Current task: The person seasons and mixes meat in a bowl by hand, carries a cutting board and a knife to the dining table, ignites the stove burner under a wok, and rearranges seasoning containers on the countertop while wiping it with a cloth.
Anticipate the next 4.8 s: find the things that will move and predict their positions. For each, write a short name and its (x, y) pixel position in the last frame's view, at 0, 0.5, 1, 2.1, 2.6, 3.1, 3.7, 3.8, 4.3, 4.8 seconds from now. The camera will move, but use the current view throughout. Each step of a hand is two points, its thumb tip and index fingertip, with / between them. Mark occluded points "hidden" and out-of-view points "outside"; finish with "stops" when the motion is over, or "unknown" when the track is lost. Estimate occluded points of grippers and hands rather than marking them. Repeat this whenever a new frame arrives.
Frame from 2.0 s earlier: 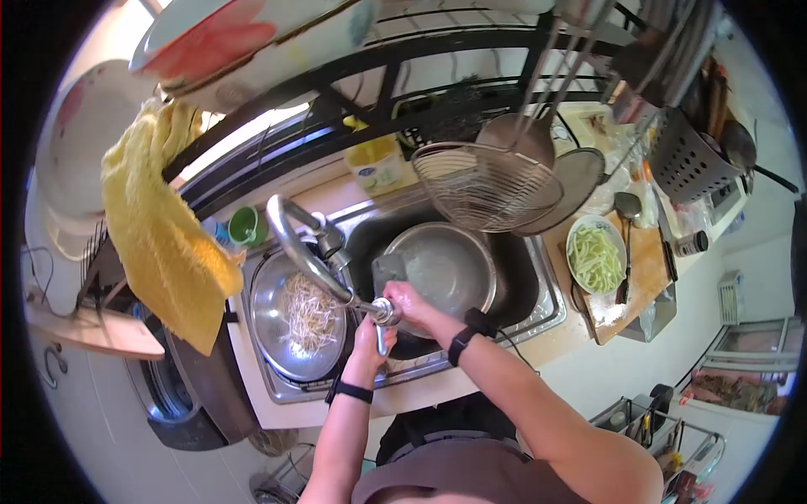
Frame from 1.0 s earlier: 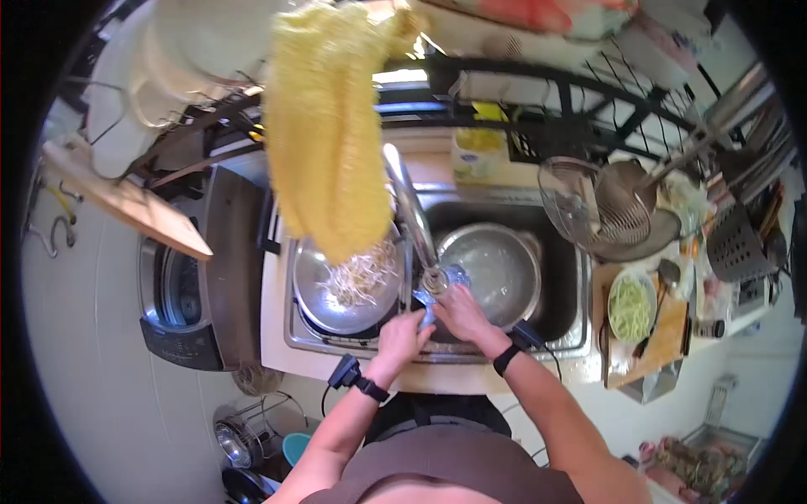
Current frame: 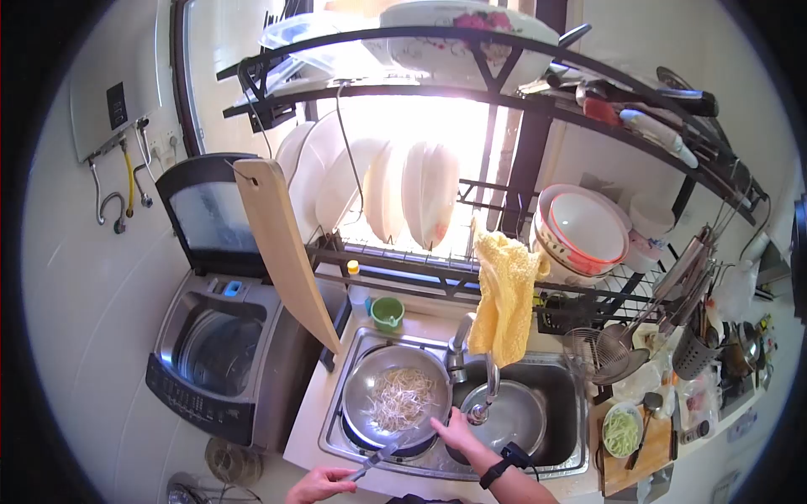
steel cleaver: (391, 449) (374, 454) (335, 455) (264, 444) (312, 470) outside outside outside (712, 483) (736, 461)
light wooden cutting board with handle slot: (285, 252) (285, 252) (285, 252) (230, 272) (374, 422) hidden hidden hidden hidden hidden
left hand: (352, 483)/(358, 473) (341, 485)/(348, 475) (309, 498)/(325, 483) (238, 466)/(256, 460) (271, 487)/(294, 482) outside outside outside (703, 493)/(700, 496) (732, 468)/(729, 472)
right hand: (430, 416)/(447, 408) (438, 382)/(447, 385) (384, 390)/(390, 367) (236, 343)/(245, 327) outside unknown

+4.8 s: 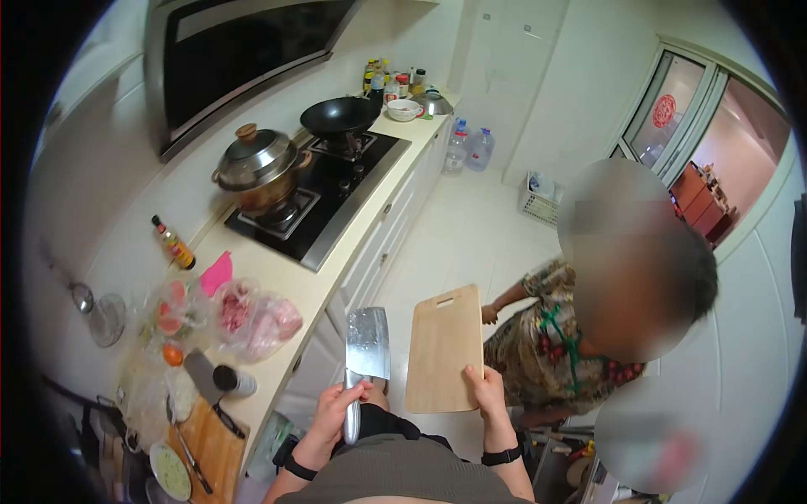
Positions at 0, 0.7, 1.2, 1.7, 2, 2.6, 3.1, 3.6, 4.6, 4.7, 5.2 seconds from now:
steel cleaver: (366, 352) (430, 187) (509, 167) (621, 204) (665, 230) (700, 257) (694, 231) (682, 205) (690, 194) (694, 196) (714, 216)
light wooden cutting board with handle slot: (445, 350) (482, 226) (551, 213) (618, 259) (645, 272) (672, 312) (704, 279) (700, 237) (711, 232) (711, 236) (709, 246)
left hand: (359, 383)/(370, 383) (424, 200)/(425, 205) (502, 174)/(500, 178) (611, 199)/(610, 202) (658, 226)/(657, 232) (698, 256)/(694, 257) (693, 233)/(691, 236) (684, 210)/(683, 212) (690, 196)/(689, 198) (694, 197)/(692, 198) (712, 213)/(711, 215)
right hand: (467, 363)/(465, 368) (492, 229)/(487, 234) (559, 217)/(553, 221) (618, 257)/(614, 262) (647, 273)/(644, 277) (672, 312)/(669, 315) (705, 279)/(703, 280) (704, 241)/(702, 242) (712, 232)/(711, 234) (712, 235)/(711, 237) (710, 250)/(710, 253)

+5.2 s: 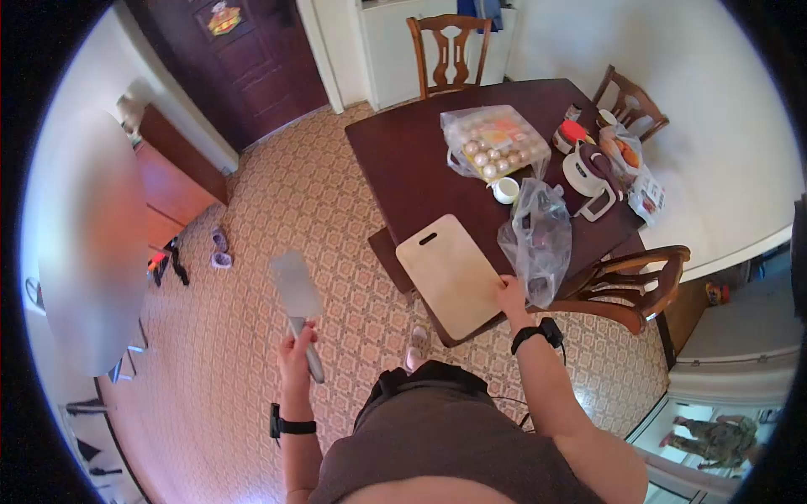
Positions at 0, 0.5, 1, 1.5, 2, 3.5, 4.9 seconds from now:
steel cleaver: (296, 291) (410, 247) (434, 276) (446, 248) (438, 250) (451, 256) (447, 256)
translucent plastic bag of dark fruit: (537, 239) (537, 228) (541, 229) (539, 235) (539, 235) (551, 226) (547, 238)
left hand: (306, 326)/(312, 323) (384, 267)/(383, 266) (403, 267)/(413, 257) (418, 252)/(420, 242) (413, 252)/(417, 242) (439, 247)/(450, 228) (532, 208)/(542, 195)
right hand: (494, 280)/(502, 273) (514, 286)/(532, 285) (535, 273)/(571, 272) (487, 319)/(490, 307) (484, 298)/(497, 293) (529, 242)/(547, 233) (529, 268)/(543, 255)

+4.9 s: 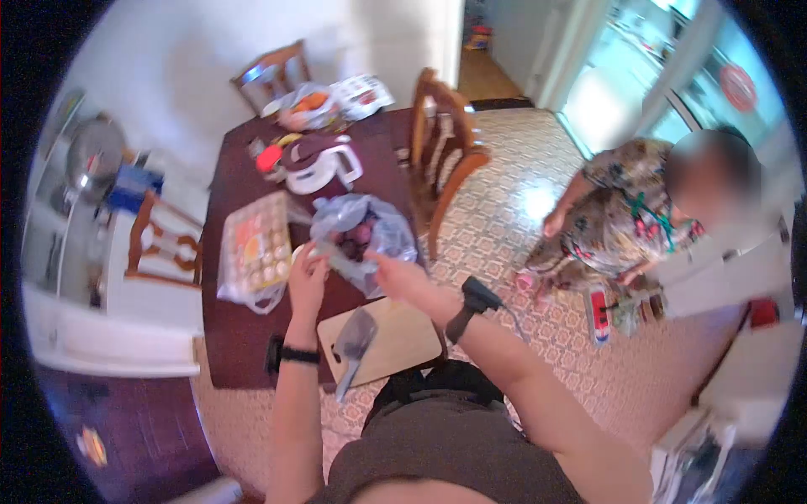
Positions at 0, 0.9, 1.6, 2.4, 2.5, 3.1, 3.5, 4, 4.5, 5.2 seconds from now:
left hand: (324, 258)/(314, 240) (403, 397)/(407, 385) (502, 390)/(502, 378) (525, 234)/(519, 234) (520, 222)/(516, 223) (533, 137)/(529, 144) (530, 97)/(528, 102) (558, 63)/(556, 66) (580, 63)/(581, 64) (615, 71)/(614, 72)
right hand: (384, 277)/(375, 256) (469, 421)/(471, 411) (550, 401)/(549, 392) (590, 239)/(586, 239) (596, 236)/(594, 236) (610, 146)/(609, 150) (597, 93)/(595, 95) (606, 75)/(604, 78) (618, 58)/(616, 60) (664, 96)/(663, 97)

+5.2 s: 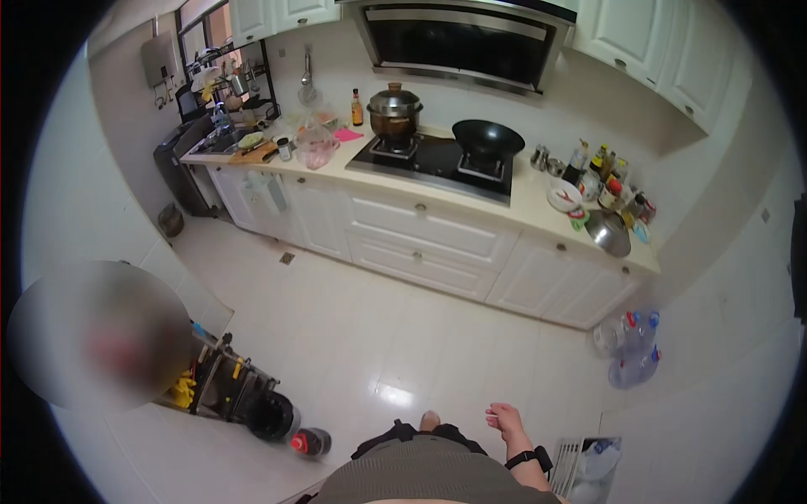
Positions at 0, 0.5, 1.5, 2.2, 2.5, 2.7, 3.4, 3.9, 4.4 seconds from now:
left hand: (344, 447)/(346, 450) (349, 299)/(350, 300) (444, 166)/(444, 160) stops
right hand: (491, 403)/(488, 402) (480, 271)/(478, 272) (544, 212)/(543, 216) (531, 208)/(529, 211) stops

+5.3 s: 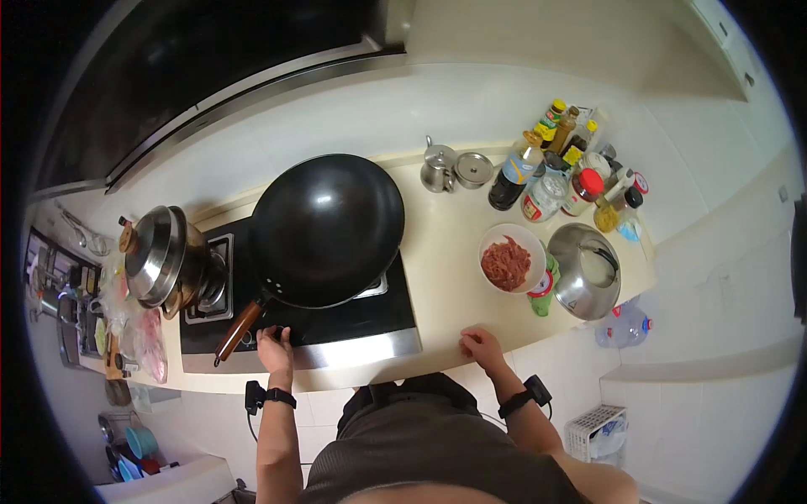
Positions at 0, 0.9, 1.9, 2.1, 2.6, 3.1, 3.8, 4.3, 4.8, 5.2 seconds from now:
white bowl of raw meat: (511, 260) (511, 260) (490, 234) stops
large soy sauce bottle with blue label: (514, 173) (514, 173) (514, 173) (514, 173) (514, 173) (518, 170) (528, 114) (515, 124) (520, 133) (520, 133)
left hand: (286, 326)/(274, 326) (286, 327)/(273, 326) (287, 331)/(270, 322) (286, 346)/(266, 334) (304, 361)/(293, 346) (302, 390)/(293, 378) (303, 388)/(296, 378) (303, 416)/(295, 408) (324, 414)/(317, 405) (350, 400)/(348, 389)
right hand: (464, 335)/(462, 332) (464, 334)/(462, 331) (498, 266)/(501, 264) (522, 281)/(539, 262) (528, 181)/(551, 161) (538, 121)/(536, 124) (544, 66)/(549, 64) (518, 84)/(523, 80) (534, 118)/(544, 107) (543, 285)/(541, 257)

